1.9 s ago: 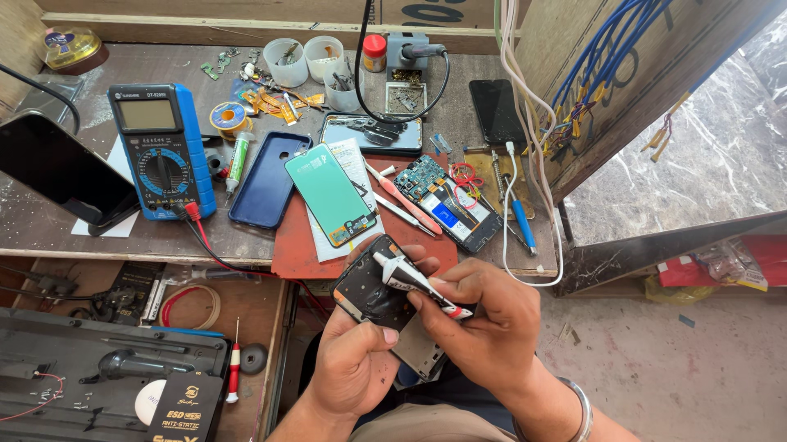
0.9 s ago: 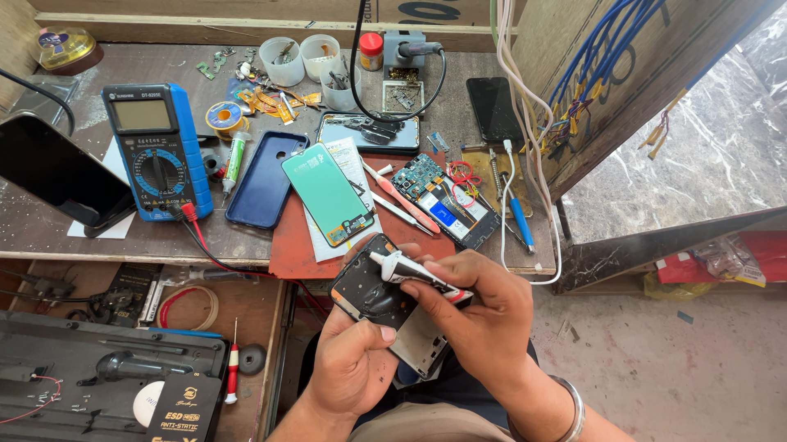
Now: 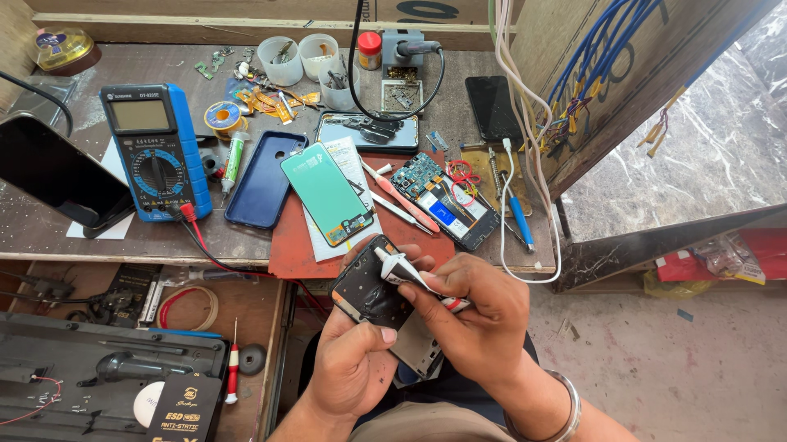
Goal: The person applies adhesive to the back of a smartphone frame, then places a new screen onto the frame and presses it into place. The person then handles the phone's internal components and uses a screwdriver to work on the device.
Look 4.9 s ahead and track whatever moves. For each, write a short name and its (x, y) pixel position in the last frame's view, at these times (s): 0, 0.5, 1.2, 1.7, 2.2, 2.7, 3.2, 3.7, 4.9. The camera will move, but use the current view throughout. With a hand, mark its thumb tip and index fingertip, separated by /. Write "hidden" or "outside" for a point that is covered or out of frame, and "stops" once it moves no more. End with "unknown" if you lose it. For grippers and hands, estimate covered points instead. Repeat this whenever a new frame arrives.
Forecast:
black and grey smartphone frame: (391, 307) (391, 307) (391, 308) (389, 307) (376, 289) (403, 282) (387, 280) (395, 266) (402, 271)
white and black glue tube: (416, 277) (417, 277) (422, 274) (423, 276) (487, 276) (464, 258) (448, 206) (394, 328) (391, 338)
left hand: (383, 340)/(392, 241) (383, 339)/(385, 241) (384, 336)/(384, 244) (384, 337)/(384, 242) (340, 292)/(357, 227) (250, 334)/(334, 237) (267, 265)/(391, 243) (270, 251)/(398, 233) (282, 254)/(404, 239)
right hand: (408, 289)/(434, 290) (409, 287)/(435, 290) (414, 280)/(441, 283) (414, 285)/(442, 286) (503, 281)/(472, 267) (476, 245)/(444, 241) (440, 226)/(452, 217) (398, 341)/(402, 322) (404, 349)/(404, 336)

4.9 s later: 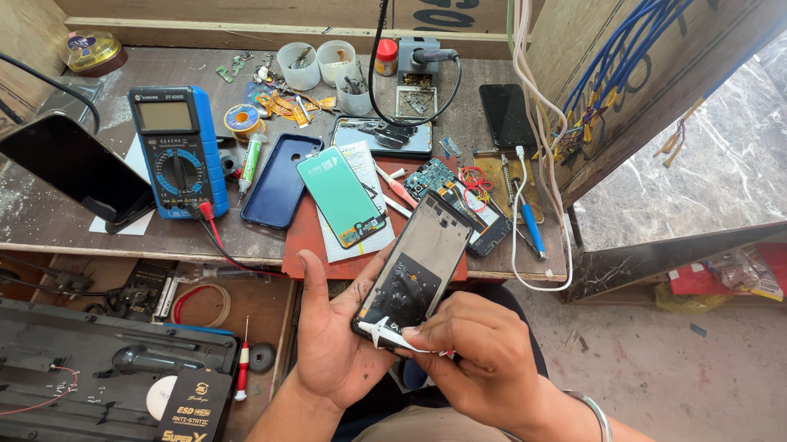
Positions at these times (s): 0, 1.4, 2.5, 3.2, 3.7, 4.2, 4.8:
white and black glue tube: (401, 339) (417, 313) (421, 299) (426, 283) (428, 274) (433, 269) (444, 260)
right hand: (413, 350)/(414, 337) (422, 324)/(429, 315) (428, 308)/(434, 296) (434, 291)/(440, 281) (440, 285)/(444, 273) (447, 278)/(450, 268) (450, 269)/(459, 262)

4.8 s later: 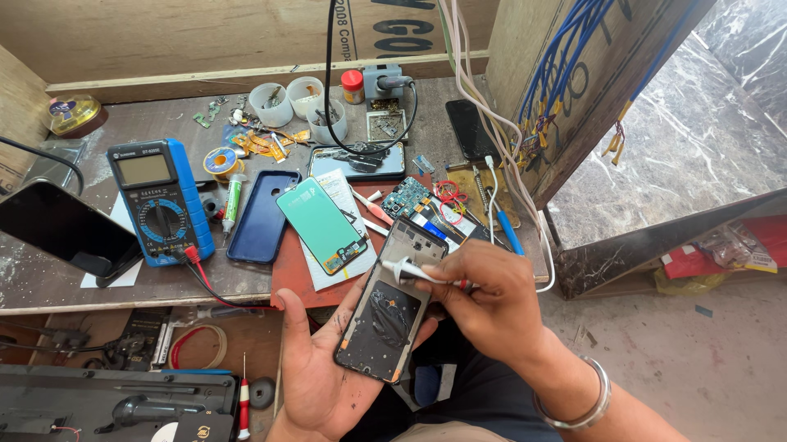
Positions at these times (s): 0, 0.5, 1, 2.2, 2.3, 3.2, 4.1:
white and black glue tube: (421, 275) (425, 263) (426, 257) (430, 251) (438, 245) (440, 241) (454, 238)
right hand: (428, 282)/(434, 275) (433, 273)/(438, 263) (439, 267)/(441, 258) (438, 259)/(446, 251) (441, 253)/(449, 244) (444, 249)/(451, 237) (448, 246)/(460, 238)

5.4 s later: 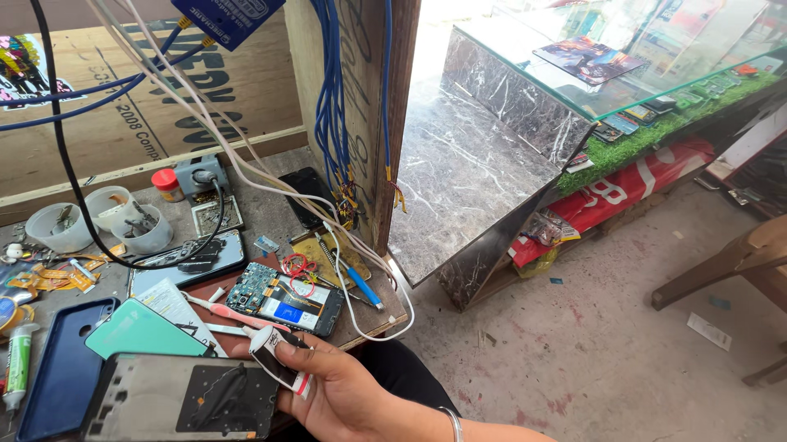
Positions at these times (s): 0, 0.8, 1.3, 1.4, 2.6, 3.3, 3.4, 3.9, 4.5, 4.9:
black and grey smartphone frame: (182, 398) (203, 406) (209, 409) (210, 410) (210, 405) (216, 407) (216, 407) (223, 410) stops
white and black glue tube: (282, 361) (298, 325) (213, 407) (204, 414) (190, 428) (203, 414) (202, 423) (211, 406) (216, 401) (216, 399)
left hand: outside/(122, 336) outside/(169, 363) outside/(185, 371) outside/(187, 374) outside/(193, 379) outside/(198, 375) outside/(199, 374) outside/(201, 374) stops
right hand: (284, 343)/(259, 329) (301, 319)/(294, 301) (221, 420)/(227, 402) (210, 425)/(217, 408) (202, 438)/(211, 425) (214, 427)/(220, 413) (215, 426)/(223, 413) (220, 417)/(228, 404) (225, 413)/(232, 400) (228, 404)/(233, 388)

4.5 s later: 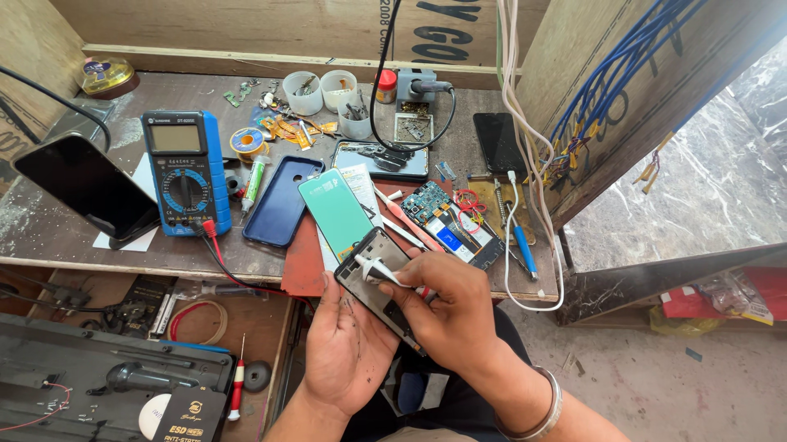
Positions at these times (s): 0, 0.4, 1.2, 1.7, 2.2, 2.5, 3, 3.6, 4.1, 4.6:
black and grey smartphone frame: (387, 286) (388, 287) (386, 288) (387, 290) (388, 290) (388, 291) (389, 291) (370, 260) (396, 228) (408, 256)
white and black glue tube: (389, 275) (390, 274) (393, 268) (401, 257) (406, 256) (408, 256) (411, 255) (479, 279) (481, 209) (478, 212)
left hand: (327, 273)/(381, 250) (327, 273)/(382, 250) (324, 272)/(379, 247) (324, 274)/(379, 245) (325, 272)/(382, 246) (325, 272)/(382, 247) (326, 273)/(383, 246) (274, 257)/(352, 213) (272, 255)/(354, 215) (310, 247)/(389, 233)
right hand: (390, 288)/(402, 281) (395, 282)/(408, 273) (396, 278)/(408, 271) (402, 269)/(416, 261) (404, 266)/(417, 260) (406, 266)/(416, 261) (406, 264)/(420, 261) (492, 272)/(472, 252) (491, 198)/(460, 190) (486, 204)/(467, 192)

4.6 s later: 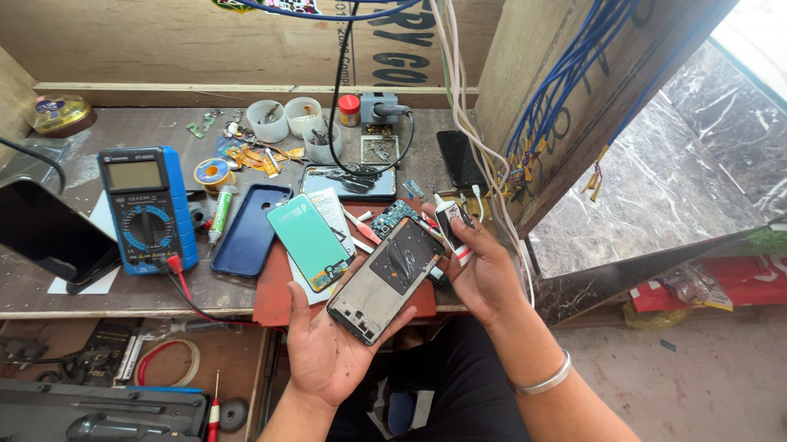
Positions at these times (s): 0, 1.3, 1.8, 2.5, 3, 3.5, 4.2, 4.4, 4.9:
white and black glue tube: (453, 228) (434, 250) (435, 249) (427, 251) (427, 252) (425, 259) (412, 268) (417, 265) (405, 274)
right hand: (459, 221)/(440, 210) (429, 256)/(443, 252) (430, 255)/(442, 251) (429, 259)/(440, 254) (426, 262)/(436, 257) (421, 268)/(430, 263) (415, 277)/(424, 272) (416, 275)/(424, 269) (411, 281)/(418, 277)

